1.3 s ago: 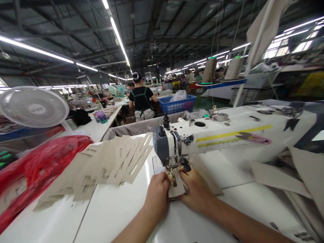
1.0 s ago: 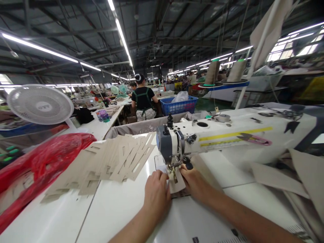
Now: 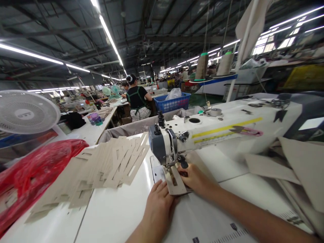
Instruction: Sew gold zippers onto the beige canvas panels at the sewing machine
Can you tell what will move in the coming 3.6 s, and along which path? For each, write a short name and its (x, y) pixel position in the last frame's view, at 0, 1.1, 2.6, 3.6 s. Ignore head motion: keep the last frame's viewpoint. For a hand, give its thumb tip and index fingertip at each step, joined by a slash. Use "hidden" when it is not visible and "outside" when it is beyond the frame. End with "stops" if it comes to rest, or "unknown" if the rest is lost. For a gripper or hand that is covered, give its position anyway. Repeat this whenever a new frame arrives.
beige canvas panel with gold zipper: (178, 177) (177, 173) (189, 164) (183, 163)
left hand: (177, 196)/(181, 194) (176, 199)/(178, 204) (167, 181)/(173, 179) (167, 173)/(171, 175)
right hand: (177, 175)/(174, 180) (174, 161)/(174, 165) (179, 177)/(172, 175) (175, 170)/(171, 174)

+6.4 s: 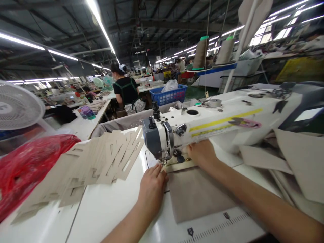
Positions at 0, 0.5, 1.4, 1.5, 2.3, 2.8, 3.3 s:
beige canvas panel with gold zipper: (195, 186) (194, 175) (193, 183) (193, 182) (191, 179) (192, 177) (185, 192)
left hand: (165, 176)/(167, 172) (160, 172)/(165, 170) (166, 173)/(168, 171) (166, 173)/(168, 171) (165, 169)/(166, 171) (163, 168)/(166, 170) (160, 189)/(167, 188)

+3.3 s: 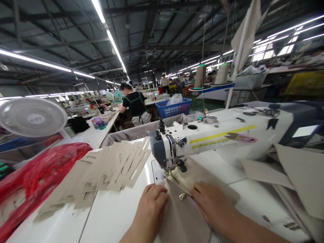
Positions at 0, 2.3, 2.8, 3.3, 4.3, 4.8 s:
beige canvas panel with gold zipper: (190, 201) (199, 205) (201, 210) (195, 211) (188, 195) (184, 187)
left hand: (166, 196)/(172, 196) (171, 195)/(177, 188) (169, 193)/(174, 194) (170, 190)/(178, 182) (172, 192)/(178, 189) (168, 183)/(174, 181)

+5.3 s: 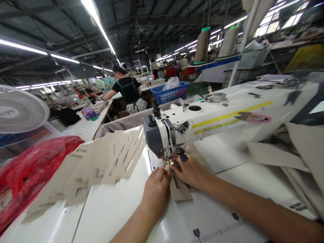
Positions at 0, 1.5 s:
beige canvas panel with gold zipper: (182, 172) (191, 164)
left hand: (167, 180)/(174, 176) (171, 184)/(178, 182)
right hand: (174, 165)/(173, 164) (184, 182)/(171, 177)

